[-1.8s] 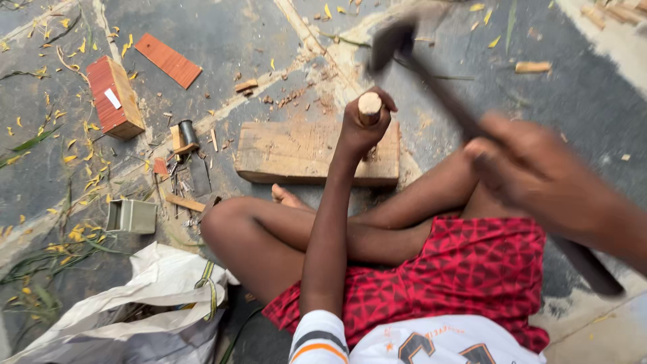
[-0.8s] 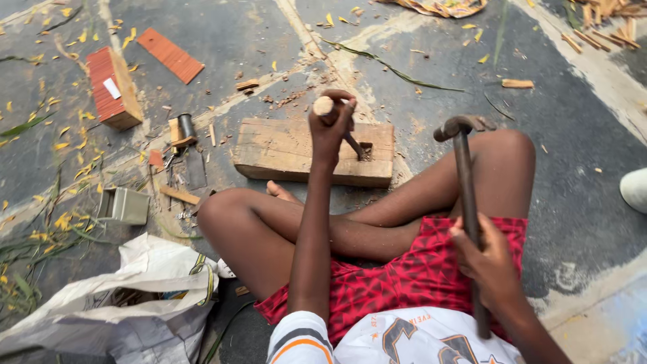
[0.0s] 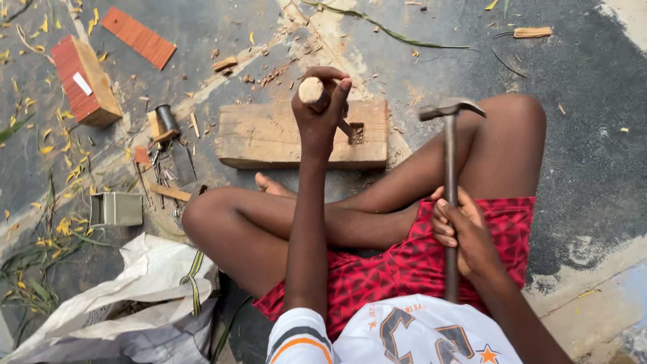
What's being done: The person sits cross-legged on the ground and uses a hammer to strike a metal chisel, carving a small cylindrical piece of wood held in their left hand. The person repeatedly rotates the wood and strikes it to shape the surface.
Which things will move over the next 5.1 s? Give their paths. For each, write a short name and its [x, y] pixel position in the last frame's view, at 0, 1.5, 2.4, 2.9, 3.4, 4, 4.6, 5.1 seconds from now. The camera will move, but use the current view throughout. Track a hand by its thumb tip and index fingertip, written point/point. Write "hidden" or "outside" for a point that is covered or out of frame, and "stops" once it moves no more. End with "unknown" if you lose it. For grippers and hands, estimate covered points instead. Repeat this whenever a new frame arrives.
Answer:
claw hammer: [451, 177] [448, 189] [523, 112] [487, 96] [458, 95] [611, 113] [617, 117] [488, 119]
wooden-handled chisel: [326, 106] [328, 107] [350, 95] [346, 96] [338, 102] [340, 103] [345, 104] [313, 109]
left hand: [350, 81]/[342, 77] [350, 81]/[344, 72] [373, 82]/[373, 79] [369, 86]/[370, 80] [360, 91]/[363, 85] [364, 92]/[367, 88] [368, 95]/[370, 89] [329, 85]/[329, 77]
right hand: [441, 202]/[436, 197] [450, 231]/[442, 231] [511, 209]/[494, 219] [517, 199]/[503, 200] [528, 195]/[513, 202] [566, 170]/[544, 184] [578, 174]/[563, 186] [512, 205]/[507, 222]

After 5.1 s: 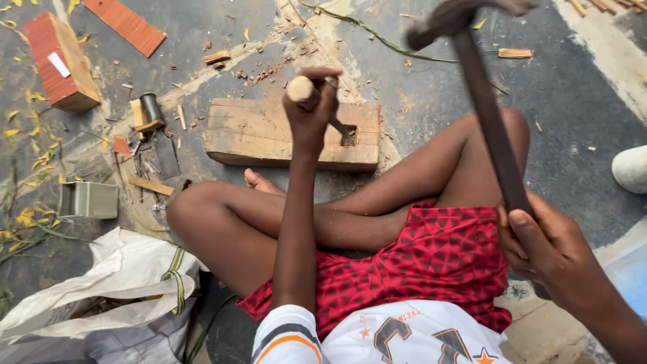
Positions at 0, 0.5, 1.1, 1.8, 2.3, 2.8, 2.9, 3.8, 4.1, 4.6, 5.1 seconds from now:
claw hammer: [491, 126] [465, 152] [502, 139] [518, 139] outside outside [629, 109] [475, 148] [457, 153] [443, 158] [453, 150]
wooden-handled chisel: [317, 105] [324, 108] [369, 103] [371, 100] [361, 100] [361, 92] [360, 91] [330, 105] [345, 105] [361, 101] [351, 98]
left hand: [335, 82]/[336, 75] [346, 85]/[344, 78] [399, 96]/[389, 85] [393, 97]/[386, 86] [384, 94]/[383, 89] [378, 93]/[381, 88] [376, 92]/[379, 87] [356, 87]/[354, 81] [373, 89]/[369, 82] [393, 98]/[384, 92] [386, 97]/[375, 90]
right hand: [510, 211]/[504, 227] [466, 208]/[467, 220] [504, 223]/[503, 237] [505, 243]/[496, 252] [569, 214]/[560, 221] [601, 210]/[585, 217] [544, 201]/[534, 211] [475, 203]/[467, 214] [465, 206]/[459, 218] [485, 231]/[485, 242] [497, 220]/[499, 235]

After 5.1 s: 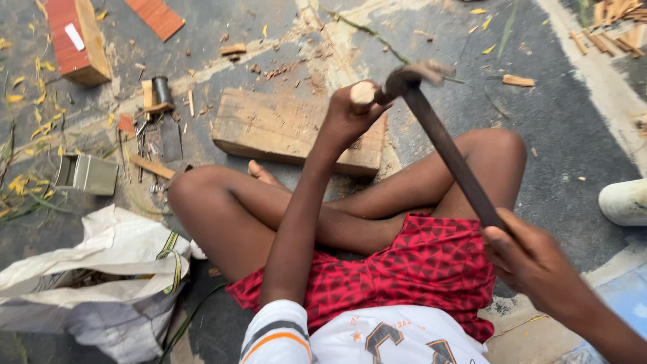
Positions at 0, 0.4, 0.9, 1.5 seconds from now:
claw hammer: [453, 162] [452, 166] [591, 210] [477, 161]
wooden-handled chisel: [361, 103] [363, 109] [314, 108] [338, 101]
left hand: [394, 105]/[384, 98] [388, 109]/[380, 106] [338, 92]/[336, 89] [351, 94]/[349, 81]
right hand: [488, 230]/[488, 244] [485, 218]/[483, 231] [591, 207]/[567, 229] [463, 213]/[453, 221]

